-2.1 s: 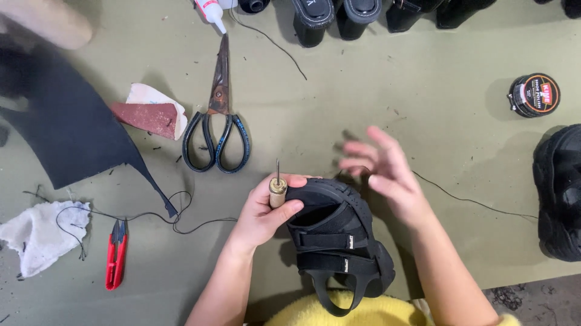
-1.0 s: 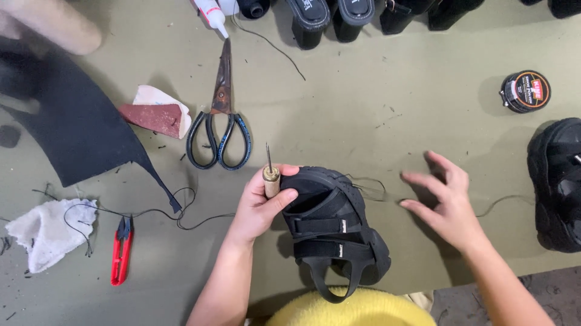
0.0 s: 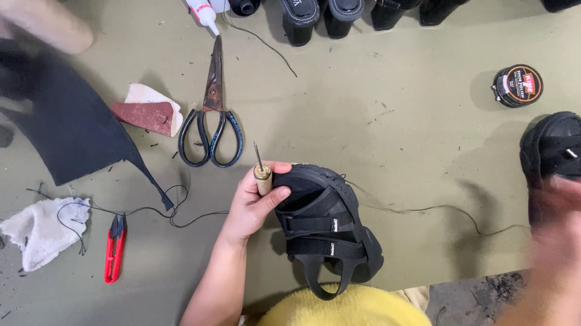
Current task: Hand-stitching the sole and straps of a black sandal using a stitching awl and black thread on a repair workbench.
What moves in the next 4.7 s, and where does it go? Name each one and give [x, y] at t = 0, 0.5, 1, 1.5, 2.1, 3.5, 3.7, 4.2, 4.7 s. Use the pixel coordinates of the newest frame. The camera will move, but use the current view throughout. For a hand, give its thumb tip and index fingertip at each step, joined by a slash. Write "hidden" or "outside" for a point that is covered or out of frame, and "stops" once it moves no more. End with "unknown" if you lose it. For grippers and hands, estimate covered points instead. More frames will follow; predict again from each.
black strapped sandal: [325, 226] [331, 227] [329, 232] [333, 227] [329, 241] [330, 240] [327, 244] [333, 231] [333, 231]
wooden-handled stitching awl: [262, 175] [258, 175] [210, 227] [207, 243] [188, 228] [186, 251] [164, 249] [17, 294] [30, 276]
long black stitching thread: [381, 208] [381, 208] [267, 223] [283, 234] [275, 231] [270, 243] [265, 241] [254, 207] [254, 203]
left hand: [286, 189]/[285, 171] [274, 190]/[275, 163] [237, 236]/[243, 238] [242, 260]/[242, 269] [224, 249]/[225, 253] [221, 267]/[222, 276] [201, 269]/[204, 277] [63, 295]/[73, 282] [80, 268]/[58, 244]
right hand: [540, 199]/[551, 179] [359, 222]/[345, 175] [334, 231]/[343, 176] [352, 219]/[352, 176] [357, 231]/[360, 193] [351, 226]/[358, 195] [345, 229]/[354, 197] [384, 201]/[375, 161] unknown

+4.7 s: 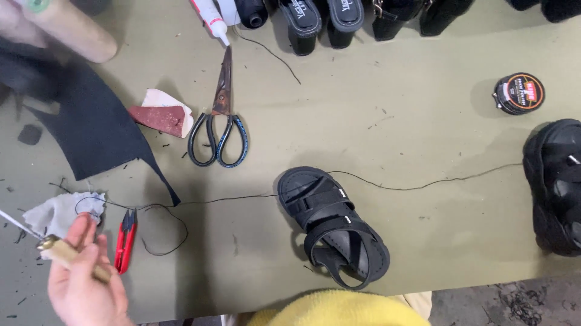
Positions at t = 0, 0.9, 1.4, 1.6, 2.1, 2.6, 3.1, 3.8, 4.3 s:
black strapped sandal: [331, 225] [331, 225] [331, 225] [331, 225] [329, 224] [325, 216] [328, 214] [329, 224] [340, 233]
wooden-handled stitching awl: [56, 248] [142, 240] [195, 226] [213, 225] [295, 200] [343, 229] [352, 230] [254, 187] [291, 223]
left hand: [99, 245]/[82, 223] [169, 241]/[155, 219] [212, 228]/[212, 210] [227, 230]/[231, 216] [299, 214]/[302, 185] [325, 235]/[328, 201] [334, 235]/[334, 201] [256, 208]/[250, 188] [273, 248]/[280, 212]

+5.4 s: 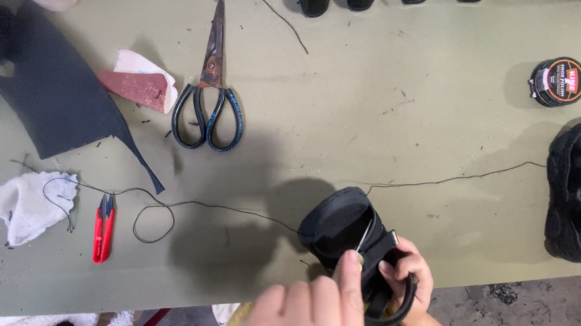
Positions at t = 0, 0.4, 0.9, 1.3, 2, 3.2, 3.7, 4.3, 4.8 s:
black strapped sandal: [351, 248] [338, 239] [338, 238] [338, 235] [346, 235] [340, 231] [346, 212] [340, 200] [340, 195]
wooden-handled stitching awl: [354, 258] [339, 241] [338, 240] [344, 238] [341, 221] [321, 215] [314, 211] [312, 215] [310, 221]
left hand: [341, 259]/[348, 252] [335, 248]/[341, 239] [334, 247]/[341, 236] [342, 240]/[341, 242] [331, 218]/[328, 227] [307, 233]/[306, 214] [307, 225]/[287, 229] [306, 228]/[285, 227] [312, 232]/[286, 230]
right hand: [383, 270]/[394, 281] [365, 249]/[386, 201] [366, 232]/[359, 222] [366, 221]/[363, 222] [373, 219]/[374, 225] [365, 232]/[356, 211] [370, 218]/[361, 204] [363, 213]/[358, 203] [363, 211]/[359, 200]

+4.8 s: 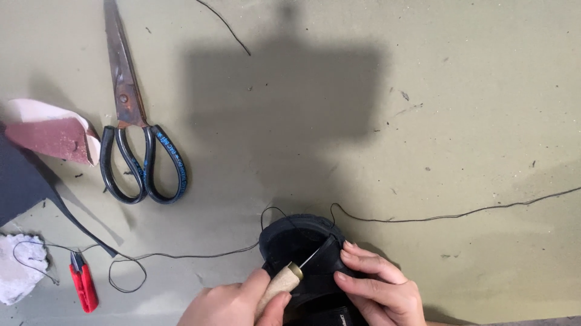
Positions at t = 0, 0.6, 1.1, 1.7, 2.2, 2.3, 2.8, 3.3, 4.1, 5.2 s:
black strapped sandal: [310, 273] [312, 270] [312, 268] [316, 268] [318, 276] [323, 284] [308, 315] outside outside outside
wooden-handled stitching awl: [287, 278] [291, 275] [293, 276] [298, 272] [303, 260] [303, 261] [276, 271] [263, 258] [198, 312] outside
left hand: [287, 297]/[258, 294] [290, 294]/[258, 294] [293, 295]/[263, 292] [296, 289]/[267, 290] [301, 281]/[276, 284] [299, 280]/[276, 285] [272, 282]/[259, 286] [258, 273]/[255, 260] outside/[207, 293] outside
right hand: [343, 289]/[336, 278] [341, 284]/[336, 275] [342, 284]/[336, 277] [346, 283]/[339, 275] [352, 289]/[341, 275] [355, 288]/[341, 275] [348, 313]/[334, 302] [296, 313]/[292, 270] outside outside

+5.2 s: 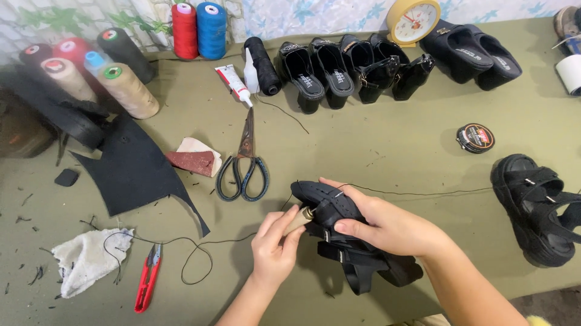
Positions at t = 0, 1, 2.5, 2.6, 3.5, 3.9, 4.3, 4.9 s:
black strapped sandal: [352, 235] [349, 220] [352, 229] [345, 224] [350, 226] [351, 229] [349, 225] [346, 229]
long black stitching thread: [381, 192] [381, 192] [381, 192] [381, 192] [381, 192] [381, 192] [381, 192] [348, 185]
left hand: [300, 227]/[296, 209] [298, 223]/[293, 215] [301, 224]/[291, 233] [296, 215]/[296, 220] [294, 221]/[292, 229] [303, 228]/[296, 223] [300, 223]/[299, 224] [292, 214]/[294, 218]
right hand: [338, 223]/[322, 183] [343, 210]/[324, 182] [335, 212]/[313, 191] [325, 210]/[311, 195] [330, 197]/[303, 184] [331, 199]/[307, 186] [330, 198]/[306, 183] [349, 193]/[337, 204]

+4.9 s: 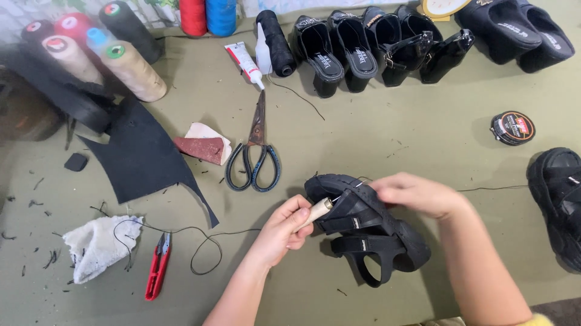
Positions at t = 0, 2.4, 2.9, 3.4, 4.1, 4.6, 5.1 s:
wooden-handled stitching awl: [319, 210] [313, 199] [312, 197] [313, 197] [315, 200] stops
long black stitching thread: [372, 180] hidden [458, 198] [375, 159] [361, 155] [362, 171] [365, 176]
left hand: [308, 207]/[309, 211] [301, 199]/[308, 202] [302, 197]/[308, 200] [303, 196]/[310, 202] [304, 200]/[311, 205] stops

